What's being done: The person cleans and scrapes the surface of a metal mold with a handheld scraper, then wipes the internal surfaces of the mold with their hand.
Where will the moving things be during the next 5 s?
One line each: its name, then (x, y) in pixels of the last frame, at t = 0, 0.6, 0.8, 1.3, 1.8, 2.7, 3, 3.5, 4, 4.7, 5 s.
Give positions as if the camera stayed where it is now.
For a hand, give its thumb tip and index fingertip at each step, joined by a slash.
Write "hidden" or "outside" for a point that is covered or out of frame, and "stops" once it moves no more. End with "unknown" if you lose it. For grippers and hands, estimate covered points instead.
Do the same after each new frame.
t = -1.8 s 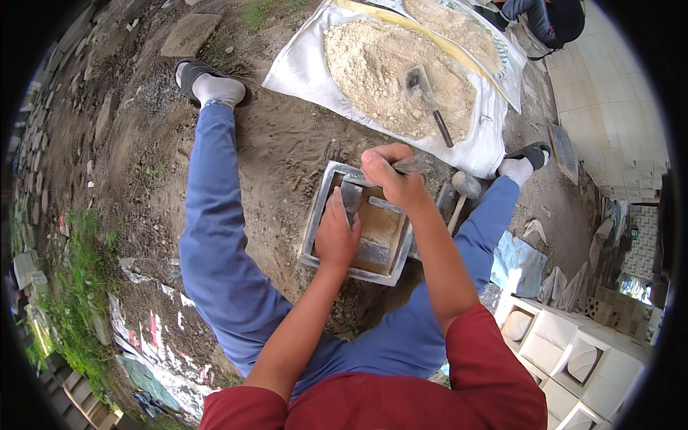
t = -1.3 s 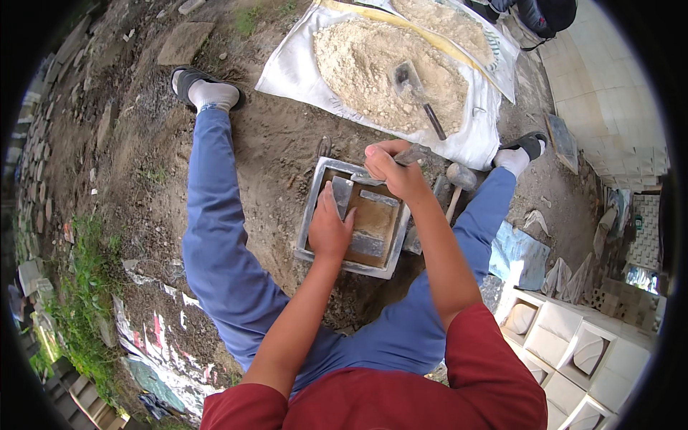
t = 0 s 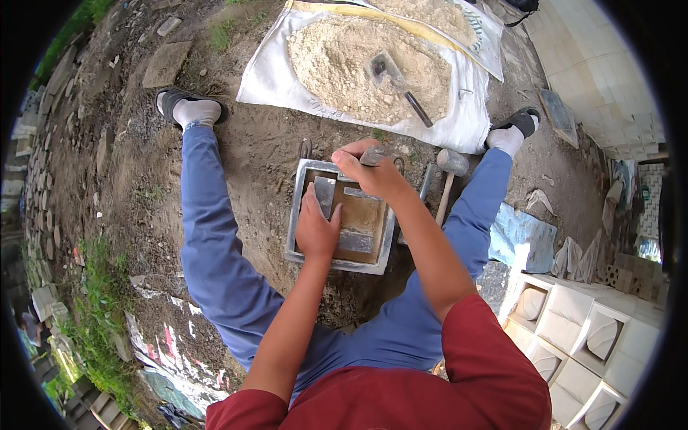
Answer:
long flat metal scraper: (363, 161) (376, 157) (389, 164) (391, 174) (409, 171) (401, 179) (417, 188) (419, 181) (431, 196) (413, 187) (416, 187)
left hand: (340, 205)/(310, 185) (338, 206)/(309, 185) (340, 207)/(310, 187) (338, 205)/(309, 185) (337, 203)/(308, 184) (357, 213)/(338, 188) unknown
right hand: (342, 152)/(340, 163) (342, 156)/(348, 173) (366, 153)/(385, 176) (364, 169)/(366, 181) (378, 167)/(385, 180) (373, 165)/(384, 183) (413, 156)/(402, 182) (415, 159)/(401, 176) (432, 174)/(412, 188) (403, 168)/(395, 187) (407, 167)/(395, 186)

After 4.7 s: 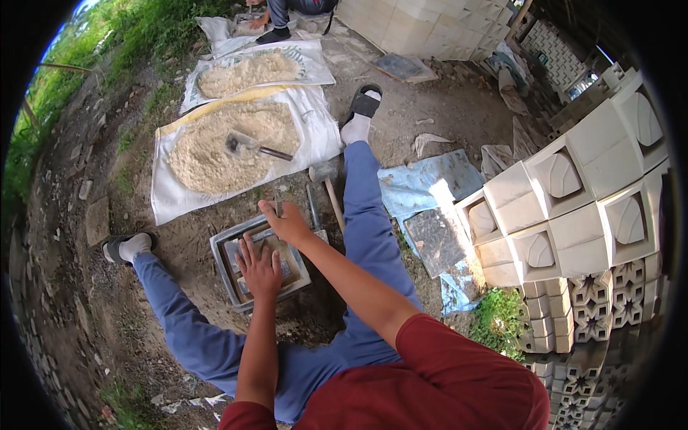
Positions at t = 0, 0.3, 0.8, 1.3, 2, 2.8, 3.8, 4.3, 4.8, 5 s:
long flat metal scraper: (278, 209) (280, 207) (287, 204) (272, 208) (270, 204) (278, 215) (286, 180) (276, 151) (260, 201) (260, 201)
left hand: (274, 253)/(264, 247) (275, 253)/(265, 247) (277, 253)/(266, 245) (277, 254)/(265, 245) (271, 253)/(268, 244) (266, 258)/(257, 242) (287, 265)/(279, 250) (289, 268)/(277, 252) (284, 270)/(275, 255) (284, 270)/(274, 255)
right hand: (258, 200)/(271, 217) (260, 199)/(269, 216) (269, 191)/(276, 210) (256, 196)/(265, 210) (256, 201)/(264, 215) (266, 204)/(273, 222) (276, 163)/(285, 189) (264, 151)/(275, 159) (285, 189)/(294, 183) (307, 210)/(317, 199)

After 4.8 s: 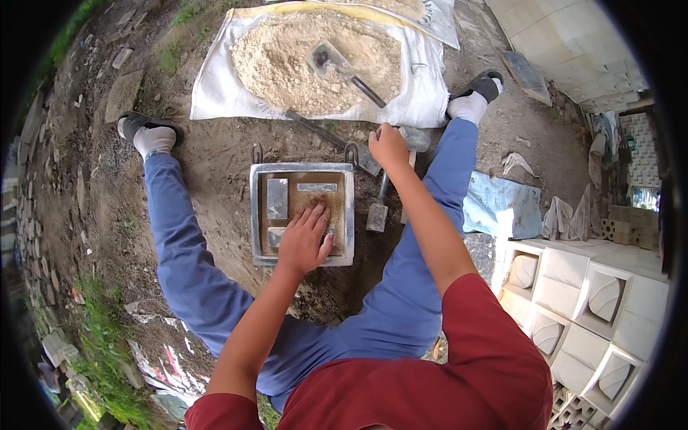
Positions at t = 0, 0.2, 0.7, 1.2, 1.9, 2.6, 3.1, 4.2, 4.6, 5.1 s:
metal tamper with pipe handle and block head: (382, 192) (384, 193) (395, 225) (387, 340) (272, 270) (287, 219) (290, 214) stops
left hand: (332, 234)/(329, 211) (331, 233)/(327, 210) (334, 228)/(327, 209) (331, 226)/(329, 207) (299, 211)/(282, 187) (295, 210)/(271, 187) unknown
right hand: (370, 136)/(380, 133) (380, 168)/(395, 161) (386, 174)/(388, 179) (435, 204)/(436, 231) (352, 162)/(356, 192) (338, 166)/(343, 192) (334, 166)/(337, 192) stops

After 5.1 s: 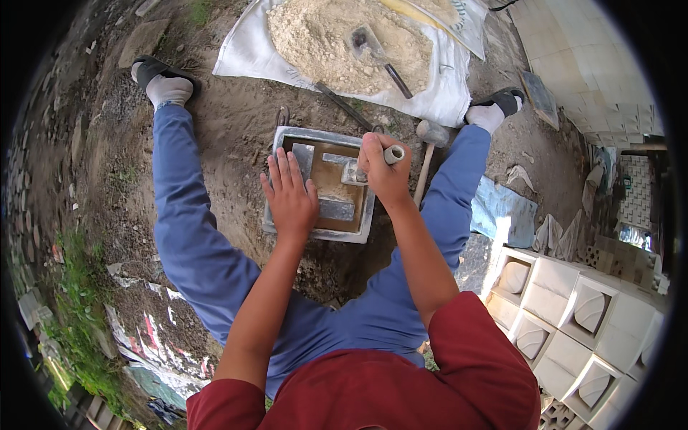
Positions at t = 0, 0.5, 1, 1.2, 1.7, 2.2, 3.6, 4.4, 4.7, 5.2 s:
metal tamper with pipe handle and block head: (372, 164) (371, 168) (379, 171) (376, 169) (370, 167) (366, 165) (350, 164) (340, 165) stops
right hand: (370, 137)/(370, 164) (368, 140)/(369, 167) (376, 144)/(374, 171) (374, 144)/(372, 170) (371, 141)/(370, 167) (363, 139)/(364, 165) (340, 141)/(344, 167) (332, 142)/(335, 165) stops

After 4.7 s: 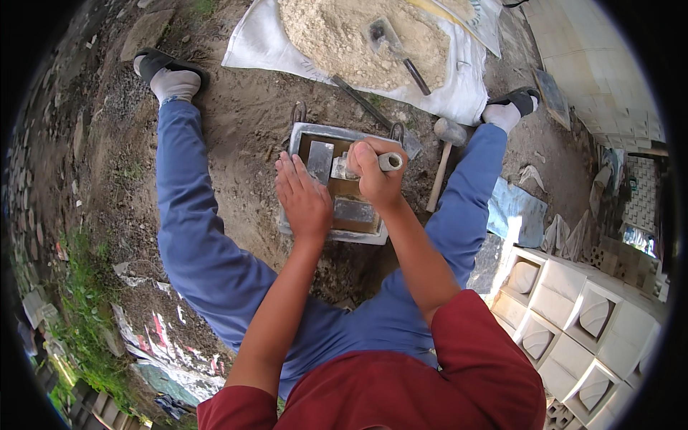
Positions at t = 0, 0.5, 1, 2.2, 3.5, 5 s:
metal tamper with pipe handle and block head: (364, 164) (362, 168) (364, 173) (358, 179) (359, 183) (362, 178)
right hand: (354, 145)/(354, 165) (355, 145)/(356, 169) (352, 151)/(357, 175) (350, 162)/(352, 186) (348, 165)/(352, 186) (361, 159)/(365, 185)

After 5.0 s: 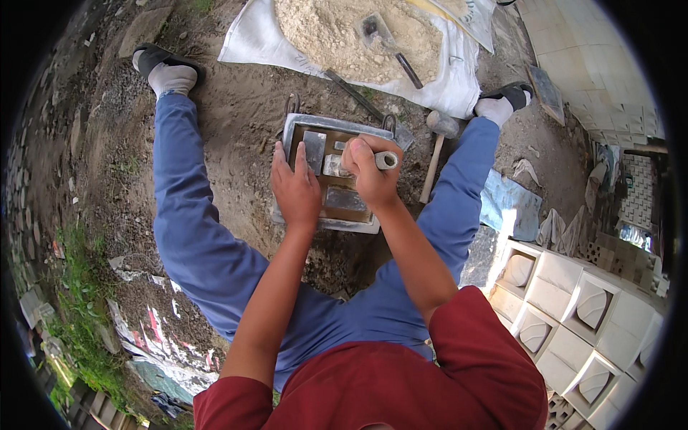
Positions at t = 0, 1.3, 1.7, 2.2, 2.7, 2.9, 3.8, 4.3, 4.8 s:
metal tamper with pipe handle and block head: (358, 163) (365, 165) (375, 172) (384, 169) (394, 168) (387, 170) (393, 172) (387, 168) (378, 169)
right hand: (357, 144)/(361, 170) (366, 147)/(369, 173) (369, 149)/(373, 175) (384, 148)/(386, 174) (396, 146)/(398, 173) (392, 148)/(395, 174) (393, 150)/(391, 174) (391, 148)/(392, 174) (378, 145)/(381, 171)

